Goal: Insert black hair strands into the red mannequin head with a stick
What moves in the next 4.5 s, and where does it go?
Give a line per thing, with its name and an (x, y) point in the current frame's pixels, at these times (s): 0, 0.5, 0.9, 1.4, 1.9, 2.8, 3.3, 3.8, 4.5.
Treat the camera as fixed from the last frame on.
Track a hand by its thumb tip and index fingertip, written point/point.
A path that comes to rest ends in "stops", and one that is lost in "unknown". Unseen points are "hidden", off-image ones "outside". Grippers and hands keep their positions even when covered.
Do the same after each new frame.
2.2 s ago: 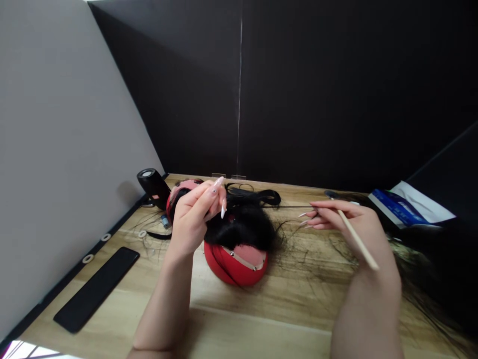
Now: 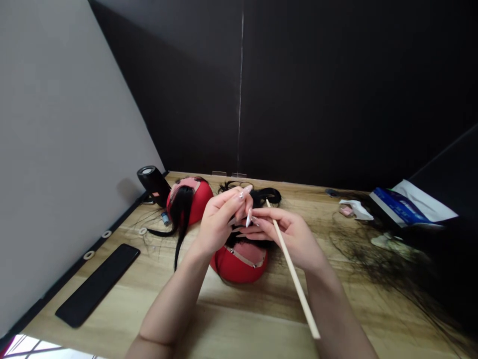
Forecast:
long wooden stick: (290, 261) (302, 274) (295, 272) (295, 238) (331, 233) (364, 234) (366, 227) (368, 221) (377, 213)
thin lock of black hair: (239, 221) (239, 223) (241, 223) (225, 214) (199, 213) (201, 211) (201, 212) (193, 250) (198, 291)
left hand: (245, 193)/(237, 221) (245, 192)/(237, 219) (247, 193)/(240, 219) (228, 186)/(222, 214) (202, 176)/(197, 206) (209, 175)/(203, 201) (211, 174)/(205, 200) (188, 202)/(179, 235) (239, 268)/(232, 279)
right hand: (254, 219)/(245, 214) (256, 226)/(246, 217) (254, 226)/(246, 218) (282, 215)/(280, 212) (311, 211)/(313, 211) (337, 215)/(338, 213) unknown

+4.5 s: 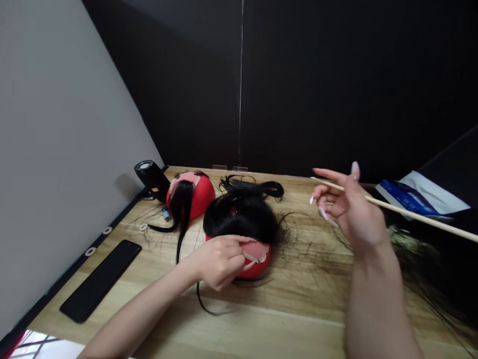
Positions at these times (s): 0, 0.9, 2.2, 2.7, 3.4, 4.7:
long wooden stick: (392, 207) (301, 237) (299, 243) stops
right hand: (349, 168)/(312, 173) (266, 229)/(261, 241) (258, 238)/(255, 245) stops

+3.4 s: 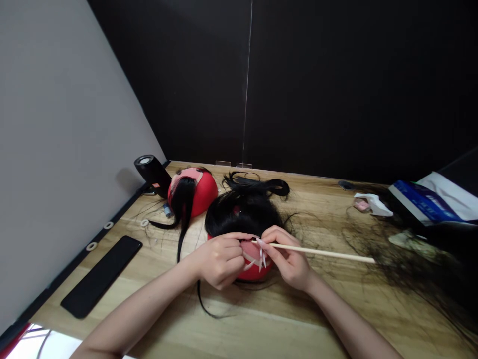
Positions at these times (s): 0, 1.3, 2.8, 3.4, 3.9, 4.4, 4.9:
long wooden stick: (312, 251) (311, 251) (306, 238) (297, 227) stops
thin lock of black hair: (199, 289) (199, 289) (199, 289) (199, 289) (203, 302) (210, 314) (205, 273)
left hand: (243, 264)/(233, 274) (243, 265)/(235, 275) (243, 265)/(235, 277) (244, 265)/(235, 276) (249, 250)/(246, 256) (249, 246)/(248, 250) (255, 273)/(252, 272)
right hand: (264, 243)/(262, 250) (263, 242)/(262, 250) (264, 239)/(263, 247) (270, 232)/(262, 240) (270, 232)/(263, 239) stops

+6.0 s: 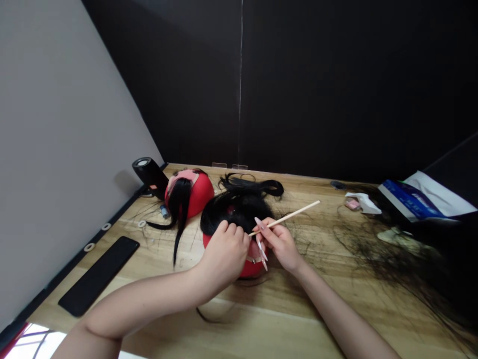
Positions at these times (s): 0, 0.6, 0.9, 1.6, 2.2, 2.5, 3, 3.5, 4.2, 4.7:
thin lock of black hair: (200, 313) (202, 263) (198, 314) (193, 312) (193, 313) (194, 314) (204, 270) (205, 271) (198, 322) (198, 323)
left hand: (240, 243)/(240, 246) (250, 266)/(247, 266) (258, 278)/(253, 283) (258, 275)/(254, 284) (258, 275)/(250, 284) (258, 275)/(250, 284) (263, 295)/(253, 298) (261, 301)/(251, 303) (261, 296)/(249, 301) (260, 303)/(248, 305)
right hand: (259, 226)/(255, 231) (259, 224)/(256, 231) (259, 225)/(256, 231) (258, 226)/(254, 233) (259, 227)/(255, 232) (260, 227)/(256, 233) (259, 228)/(255, 236) (258, 232)/(256, 242) (257, 227)/(256, 235) (258, 230)/(256, 242)

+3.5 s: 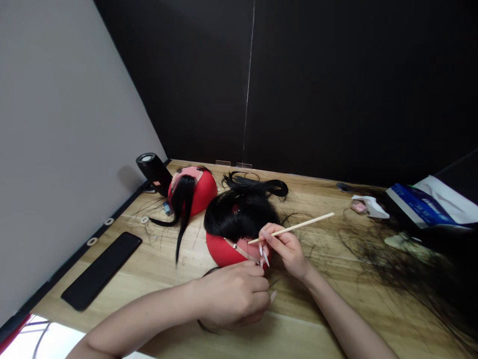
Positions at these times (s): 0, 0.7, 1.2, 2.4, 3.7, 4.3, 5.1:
long wooden stick: (291, 228) (287, 222) (291, 226) (289, 227) (286, 220) (305, 227) (303, 196)
thin lock of black hair: (209, 271) (202, 324) (202, 325) (201, 324) (199, 324) (206, 270) (202, 277)
left hand: (268, 305)/(256, 307) (267, 300)/(255, 304) (266, 308)/(254, 308) (265, 305)/(253, 307) (268, 290)/(257, 301) (265, 293)/(255, 295) (274, 311)/(259, 311)
right hand: (265, 234)/(262, 244) (265, 229)/(263, 237) (265, 232)/(262, 244) (265, 233)/(261, 243) (261, 225)/(263, 236) (268, 231)/(265, 241) (278, 201)/(276, 208)

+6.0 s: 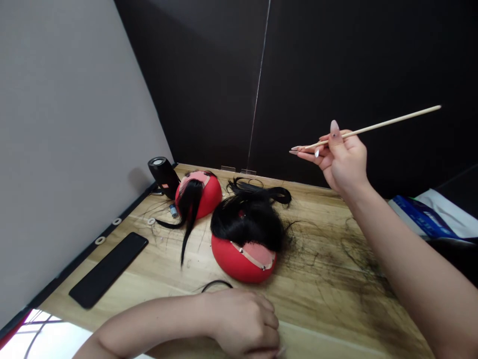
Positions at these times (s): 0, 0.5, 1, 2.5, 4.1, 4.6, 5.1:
long wooden stick: (362, 131) (323, 187) (379, 200) (314, 273) (420, 266) (407, 260) (391, 251)
thin lock of black hair: (215, 284) (245, 322) (241, 304) (256, 253) (183, 230) (152, 242) (228, 267)
left hand: (277, 357)/(258, 350) (272, 341)/(247, 331) (269, 312)/(247, 311) (260, 258)/(254, 279) (155, 196)/(166, 233) (101, 182)/(107, 220) (248, 266)/(236, 279)
right hand: (333, 124)/(324, 139) (305, 178)/(306, 189) (336, 192)/(331, 198) (276, 245)/(267, 238) (375, 236)/(377, 240) unknown

